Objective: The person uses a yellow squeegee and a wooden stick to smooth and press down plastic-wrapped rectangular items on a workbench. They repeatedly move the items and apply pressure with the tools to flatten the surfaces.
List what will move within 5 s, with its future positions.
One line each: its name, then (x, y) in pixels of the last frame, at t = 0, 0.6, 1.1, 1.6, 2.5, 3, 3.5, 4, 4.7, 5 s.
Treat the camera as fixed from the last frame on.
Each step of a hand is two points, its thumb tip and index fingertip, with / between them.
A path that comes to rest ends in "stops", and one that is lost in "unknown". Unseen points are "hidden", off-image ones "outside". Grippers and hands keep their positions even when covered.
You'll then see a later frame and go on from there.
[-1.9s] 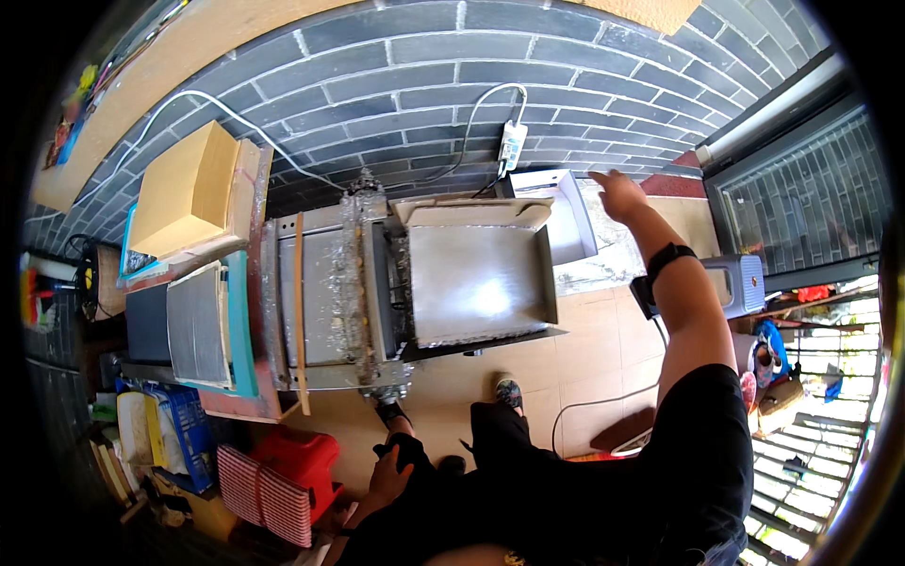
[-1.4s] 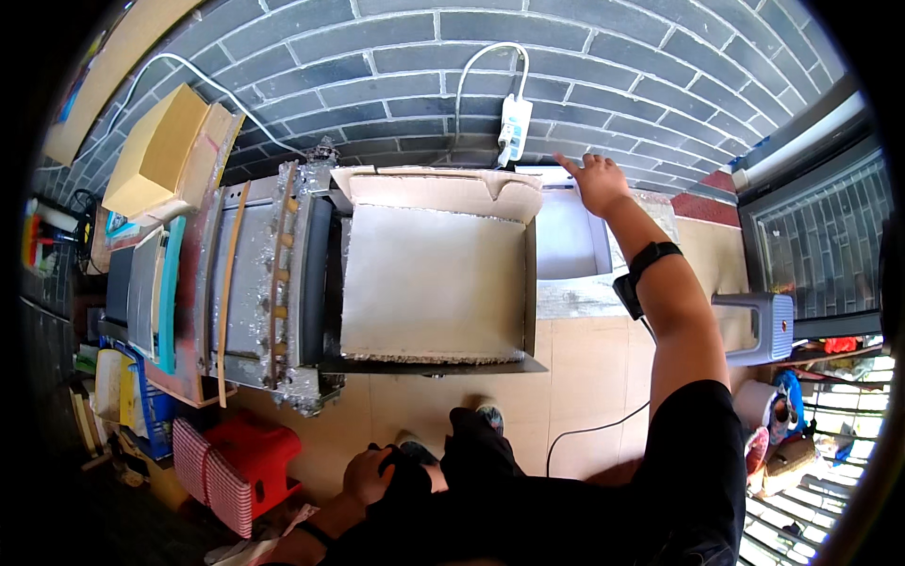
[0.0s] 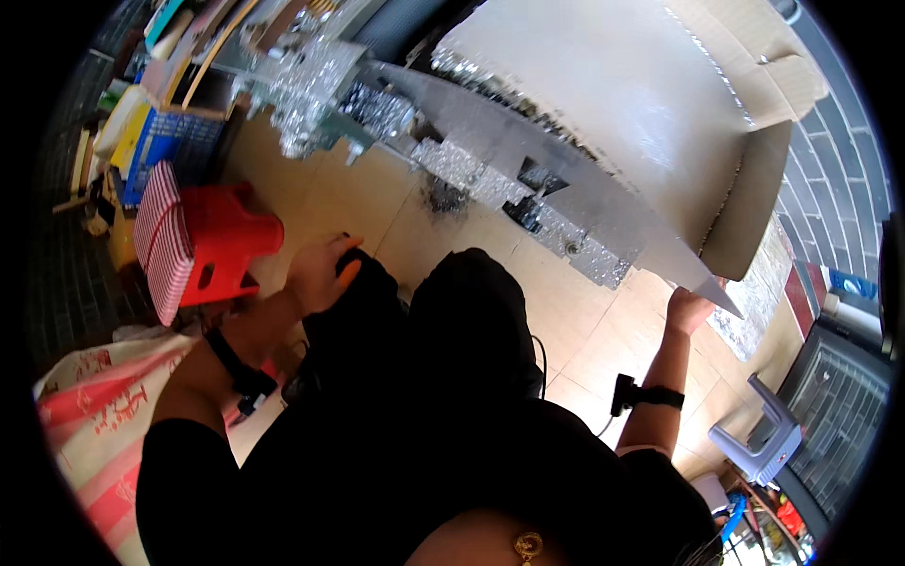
left hand: (352, 268)/(355, 243) (342, 265)/(349, 242) (344, 271)/(345, 247) (316, 281)/(318, 256) (309, 282)/(311, 260) (328, 276)/(330, 253) (332, 273)/(334, 251) stops
right hand: (696, 270)/(717, 259) (698, 249)/(708, 248) (655, 287)/(667, 283) (520, 206)/(527, 191) (495, 235)/(496, 224) (528, 231)/(524, 218) (515, 245)/(516, 235) (515, 233)/(514, 222) (521, 236)/(522, 221) (528, 237)/(528, 221)

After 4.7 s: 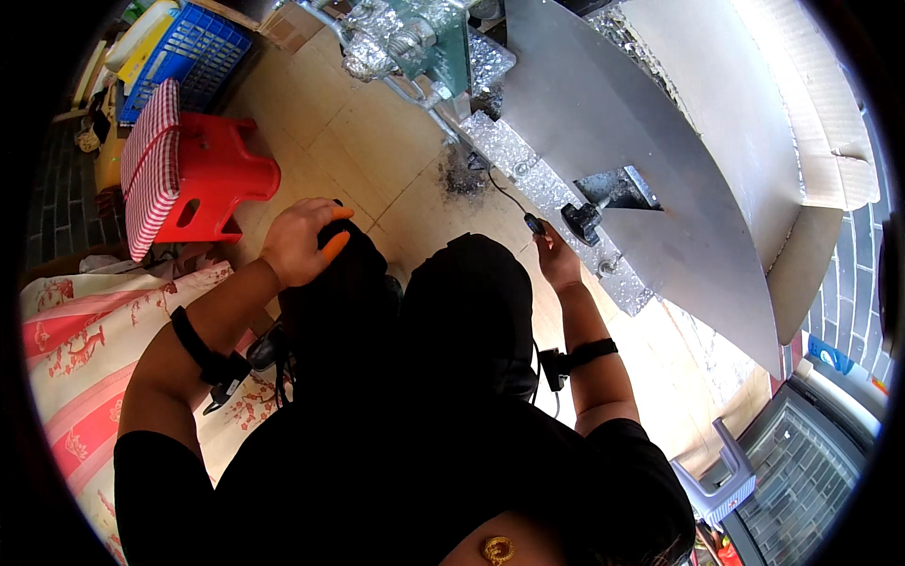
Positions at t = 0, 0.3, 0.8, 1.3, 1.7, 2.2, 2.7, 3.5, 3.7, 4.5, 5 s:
red plastic stool with checked cushion: (195, 173) (195, 173) (195, 173) (195, 173) (195, 173) (195, 173) (197, 182) (207, 191) (189, 185) (172, 133) (244, 138)
left hand: (339, 239)/(344, 214) (340, 238)/(346, 213) (307, 263)/(307, 261) (342, 417)/(350, 406) (301, 442)/(308, 422) (184, 390)/(195, 369) (179, 142)/(155, 147) (214, 160)/(217, 169) (197, 152)/(208, 157) (183, 88)/(202, 81) (191, 77)/(203, 82)
right hand: (536, 237)/(540, 222) (542, 240)/(546, 223) (515, 264)/(506, 243) (471, 360)/(465, 333) (421, 388)/(427, 373) (370, 348)/(378, 336) (310, 300)/(321, 298) (215, 224)/(229, 228) (201, 195)/(219, 202) (171, 198)/(182, 201) (172, 164)/(179, 184)

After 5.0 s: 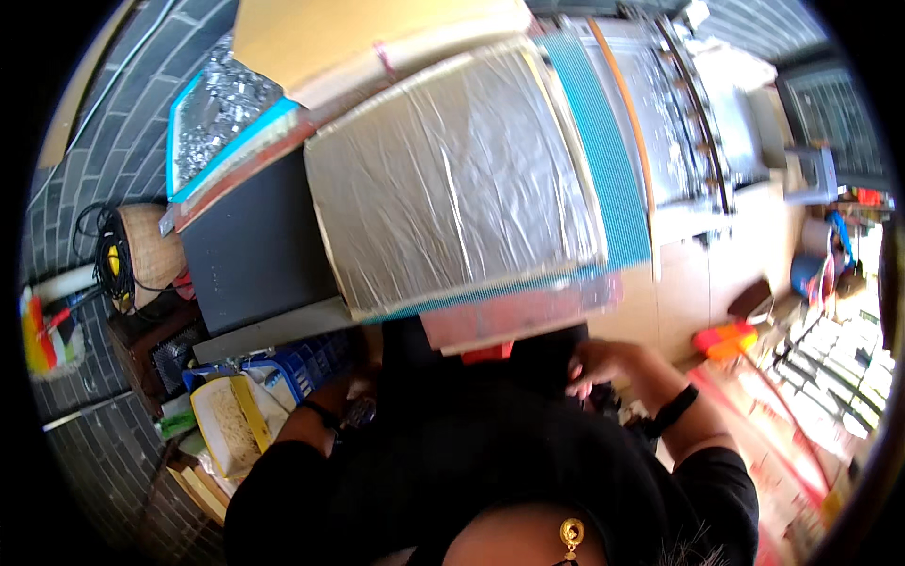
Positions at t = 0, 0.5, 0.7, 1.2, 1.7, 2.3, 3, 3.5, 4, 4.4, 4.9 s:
light blue hand brush: hidden hidden hidden (277, 375) (262, 372) outside (824, 421) (637, 311) (573, 303) (543, 259) (534, 253)
left hand: (389, 383)/(392, 374) (375, 350)/(380, 341) (366, 354)/(367, 341) (319, 348)/(313, 339) (255, 376)/(259, 382) (160, 547)/(144, 558) (311, 297)/(213, 290) (286, 244)/(242, 233) (265, 255)/(236, 246) stops
right hand: (567, 392)/(575, 393) (643, 318)/(644, 317) (675, 295)/(672, 295) (618, 329)/(612, 314) (414, 418)/(401, 412) (205, 561)/(213, 504) (762, 467)/(776, 441) (668, 358)/(674, 347) (593, 304)/(587, 299) (569, 270)/(564, 264) (556, 259)/(555, 253)

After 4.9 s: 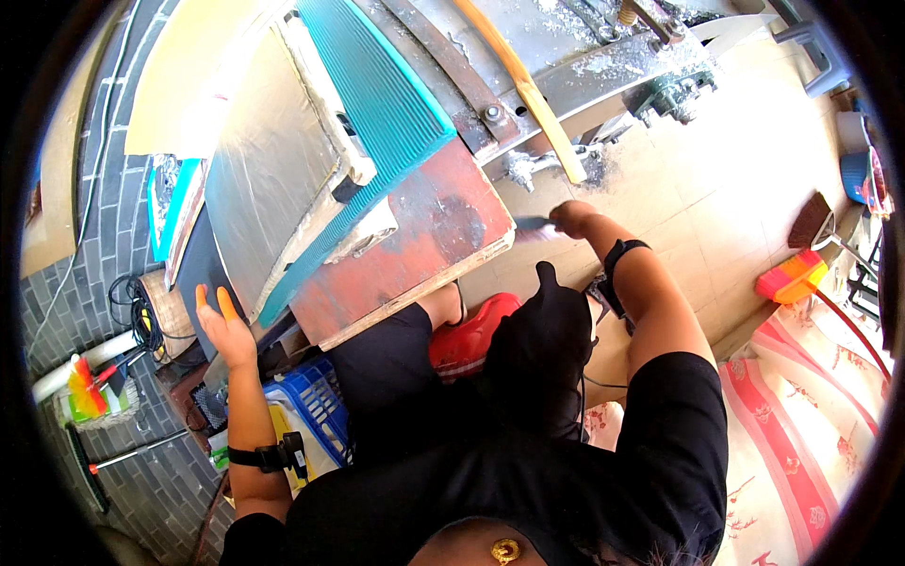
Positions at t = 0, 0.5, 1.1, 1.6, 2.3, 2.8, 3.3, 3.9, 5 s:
light blue hand brush: (532, 226) (572, 238) (650, 252) (612, 269) (620, 233) (836, 241) (131, 359) (222, 446) hidden
left hand: (219, 291)/(201, 286) (223, 287)/(207, 282) (226, 283)/(210, 276) (227, 285)/(210, 279) (234, 275)/(211, 272) (234, 272)/(213, 268) (206, 425)/(161, 382) (262, 463)/(257, 460) (357, 452)/(360, 451)
right hand: (558, 227)/(557, 221) (619, 264)/(621, 260) (630, 295)/(633, 293) (658, 294)/(652, 289) (663, 275)/(661, 270) (780, 361)/(797, 348) (261, 423)/(217, 391) (267, 438)/(239, 426) (585, 68)/(613, 49)

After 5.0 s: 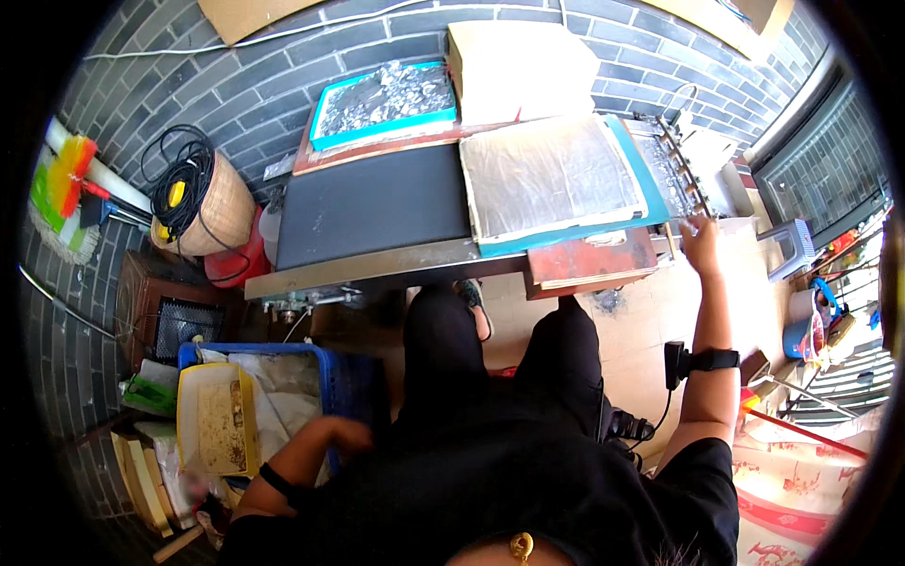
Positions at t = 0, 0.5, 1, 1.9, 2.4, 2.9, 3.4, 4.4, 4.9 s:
long flat wooden stick: (655, 184) (650, 181) (691, 175) (642, 159) (636, 234) (664, 247) (667, 283) (668, 270) (669, 267)
left hand: (367, 450)/(364, 454) (442, 418)/(438, 419) (423, 455)/(419, 458) (478, 219)/(483, 189) (522, 207)/(524, 170) (613, 231)/(612, 190) (615, 229)/(613, 189) (610, 177)/(600, 139) (595, 154)/(579, 115)
right hand: (682, 224)/(692, 221) (667, 236)/(673, 239) (708, 241)/(702, 229) (667, 264)/(659, 255) (664, 332)/(663, 317) (692, 353)/(690, 338) (703, 385)/(700, 369) (701, 367)/(700, 354) (700, 361)/(698, 345)

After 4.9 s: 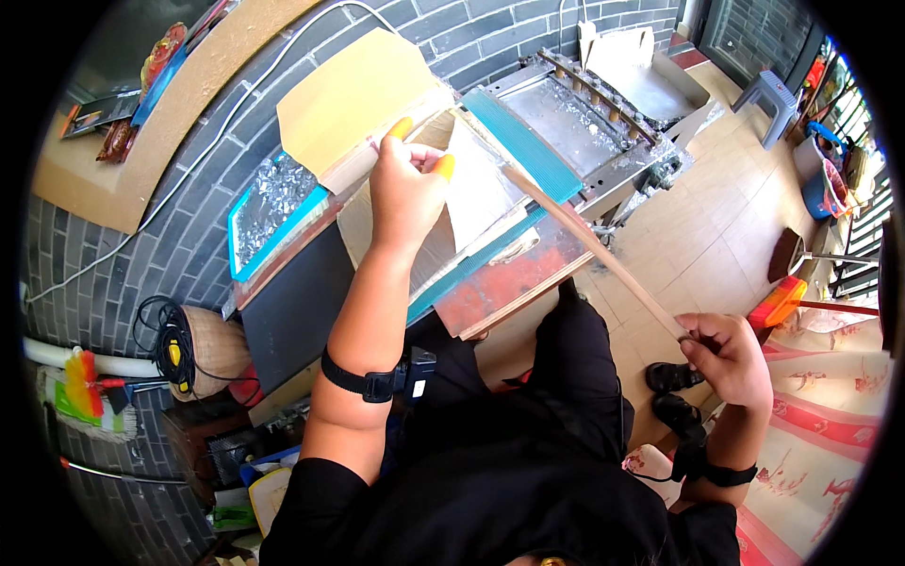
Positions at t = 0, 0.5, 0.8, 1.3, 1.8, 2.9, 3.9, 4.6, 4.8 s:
long flat wooden stick: (597, 250) (519, 191) (526, 194) (507, 167) (514, 176) (520, 190) (529, 201) (480, 222) (500, 252)
thin silver foil sheet: (438, 198) (429, 197) (418, 202) (418, 202) (418, 202) (418, 202) hidden (443, 194) (429, 196)
yellow paper sheet: (356, 96) (356, 96) (356, 96) (356, 96) (356, 96) (352, 93) (426, 196) (410, 226) (408, 233)
left hand: (449, 160)/(412, 126) (481, 176)/(450, 130) (482, 222)/(453, 166) (485, 211)/(479, 152) (507, 228)/(505, 165) (323, 115)/(326, 97) (435, 259)/(434, 231) (428, 149)/(435, 148) (412, 171)/(414, 161)
right hand: (685, 346)/(678, 326) (595, 263)/(586, 256) (582, 245)/(578, 248) (568, 233)/(561, 224) (573, 239)/(565, 231) (579, 254)/(569, 244) (581, 253)/(571, 243) (577, 303)/(569, 288) (613, 333)/(600, 315)

